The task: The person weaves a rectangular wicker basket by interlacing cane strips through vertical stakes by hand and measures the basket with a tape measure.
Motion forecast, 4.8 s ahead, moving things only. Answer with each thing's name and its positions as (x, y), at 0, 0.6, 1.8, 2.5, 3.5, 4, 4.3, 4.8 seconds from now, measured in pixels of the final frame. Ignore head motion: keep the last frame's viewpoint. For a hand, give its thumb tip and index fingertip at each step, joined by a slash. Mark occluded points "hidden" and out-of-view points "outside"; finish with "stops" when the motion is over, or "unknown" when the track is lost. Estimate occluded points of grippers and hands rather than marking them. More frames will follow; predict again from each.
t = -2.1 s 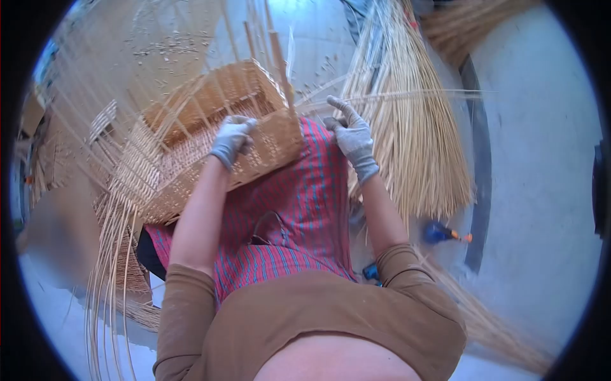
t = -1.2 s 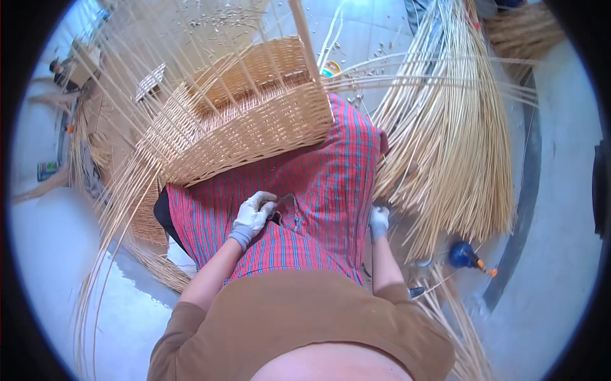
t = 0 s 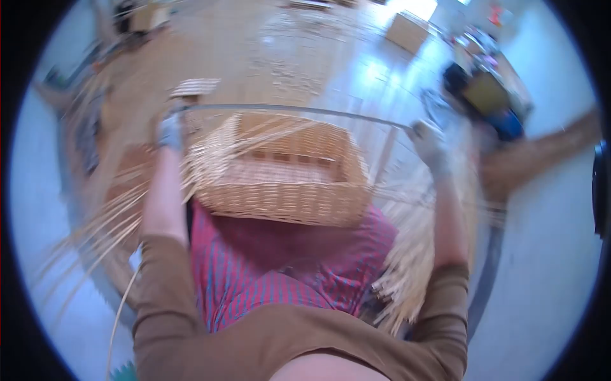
left hand: (178, 105)/(184, 113) (178, 106)/(183, 99) (168, 203)/(160, 192) (151, 175)/(152, 163) (212, 184)/(203, 175) (204, 181)/(197, 177) (224, 188)/(222, 180) (244, 180)/(244, 183)
right hand: (407, 130)/(414, 131) (408, 131)/(416, 131) (211, 259)/(208, 251) (216, 226)/(223, 230) (213, 160)/(210, 156) (272, 175)/(281, 165) (295, 187)/(296, 185) (275, 159)/(282, 146)

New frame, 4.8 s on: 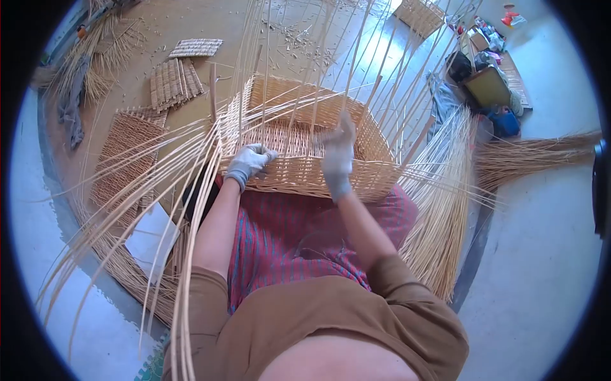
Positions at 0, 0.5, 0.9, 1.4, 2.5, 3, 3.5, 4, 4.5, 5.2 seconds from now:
rectangular wicker basket: (305, 141) (313, 142) (313, 140) (320, 145) (321, 145) (354, 149) (329, 146) (311, 146) (316, 144) (316, 144)
left hand: (275, 152)/(271, 155) (274, 136)/(269, 137) (318, 148)/(311, 157) (333, 144)/(315, 122) (360, 156)/(350, 160) (391, 161)/(401, 144) (377, 183)/(395, 169) (239, 177)/(220, 172) (203, 181)/(200, 177) (220, 189)/(202, 163)
right hand: (328, 135)/(338, 121) (358, 152)/(357, 153) (341, 111)/(348, 91) (373, 161)/(365, 157) (395, 139)/(406, 124) (428, 174)/(430, 170) (428, 163)/(435, 153) (389, 108)/(388, 109) (195, 241)/(168, 233) (300, 124)/(312, 106)

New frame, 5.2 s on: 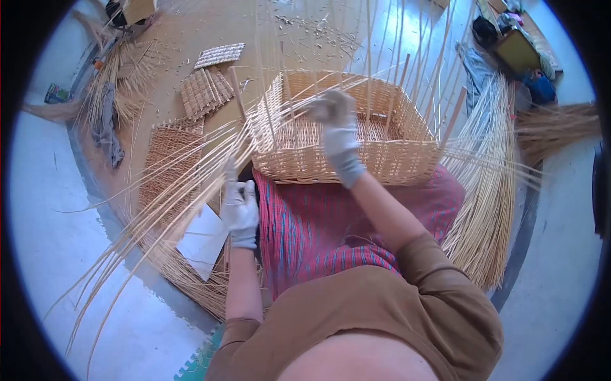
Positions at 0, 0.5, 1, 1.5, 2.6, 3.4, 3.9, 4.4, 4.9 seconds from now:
left hand: (254, 185)/(234, 163) (288, 146)/(285, 131) (291, 148)/(292, 137) (325, 135)/(312, 137) (383, 132)/(374, 134) (415, 137)/(411, 140) (273, 171)/(272, 168) (239, 207)/(239, 190) (220, 163)/(221, 156)
right hand: (318, 114)/(326, 95) (353, 129)/(357, 124) (360, 142)/(365, 134) (369, 142)/(369, 141) (438, 141)/(442, 131) (464, 120)/(472, 106) (420, 153)/(433, 138) (246, 272)/(233, 262) (342, 121)/(332, 130)

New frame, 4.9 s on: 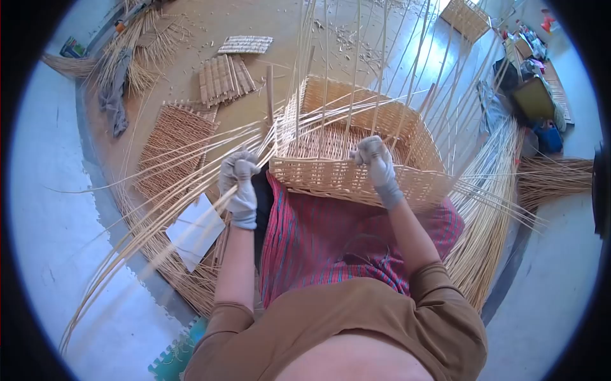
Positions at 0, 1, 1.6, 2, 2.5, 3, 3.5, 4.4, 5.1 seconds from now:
rectangular wicker basket: (355, 145) (363, 151) (359, 151) (362, 149) (361, 146) (365, 150) (363, 147) (362, 148) (367, 150)
left hand: (242, 160)/(243, 153) (292, 154)/(279, 144) (284, 153)/(276, 148) (320, 150)/(320, 143) (335, 152)/(329, 157) (336, 130)/(321, 130) (380, 159)/(369, 161) (420, 164)/(410, 168) (449, 175)/(443, 176)
right hand: (373, 142)/(360, 148) (299, 82)/(327, 48) (293, 146)/(296, 153) (380, 165)/(382, 156) (384, 120)/(400, 99) (415, 169)/(414, 167) (436, 161)/(449, 146) (465, 152)/(478, 141) (481, 164)/(494, 153)

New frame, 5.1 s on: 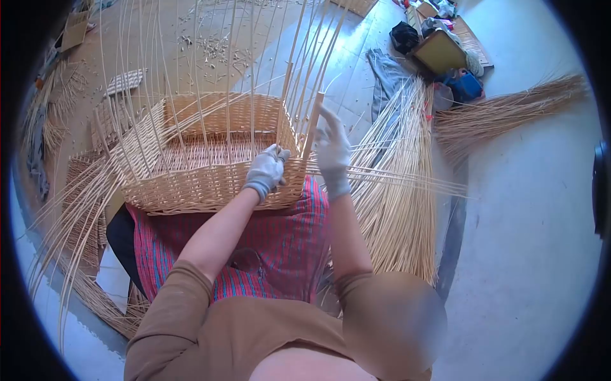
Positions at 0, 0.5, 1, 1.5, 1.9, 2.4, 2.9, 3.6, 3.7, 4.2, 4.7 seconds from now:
rectangular wicker basket: (212, 155) (213, 157) (211, 155) (201, 157) (191, 161) (192, 162) (185, 166) (180, 164) (185, 161) (191, 159) (193, 161)
left hand: (289, 153)/(286, 157) (291, 173)/(303, 138) (260, 161)/(260, 151) (279, 146)/(277, 127) (118, 191)/(120, 195) (121, 210)/(112, 191) (126, 205)/(118, 185) (118, 205)/(112, 188) (124, 204)/(120, 196) (140, 171)/(142, 176) (150, 169)/(142, 183)
right hand: (318, 126)/(332, 106) (366, 149)/(367, 139) (301, 148)/(311, 138) (305, 142)/(308, 143) (237, 151)/(247, 134) (122, 143)/(164, 146) (105, 130)/(108, 130) (179, 175)/(177, 176) (189, 175)/(189, 175) (128, 127)/(127, 103) (166, 181)/(160, 179)

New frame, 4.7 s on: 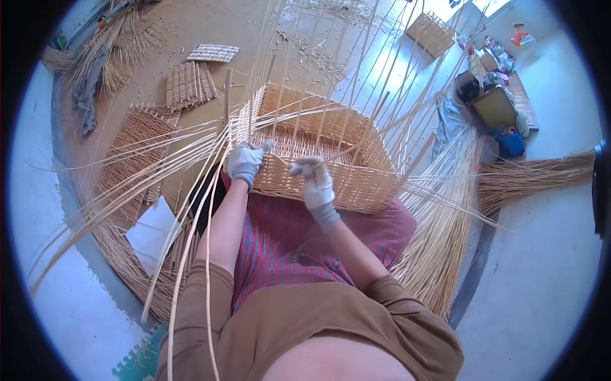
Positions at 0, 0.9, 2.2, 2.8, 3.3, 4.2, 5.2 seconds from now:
left hand: (270, 144)/(254, 154) (317, 139)/(295, 129) (364, 175)/(379, 165) (196, 160)/(195, 160) (220, 164)/(215, 139) (250, 151)/(235, 141) (239, 162)/(239, 156)
right hand: (313, 161)/(306, 158) (366, 163)/(362, 156) (429, 181)/(437, 175) (328, 183)/(330, 170) (209, 252)/(208, 243) (309, 147)/(307, 143) (335, 160)/(335, 159)

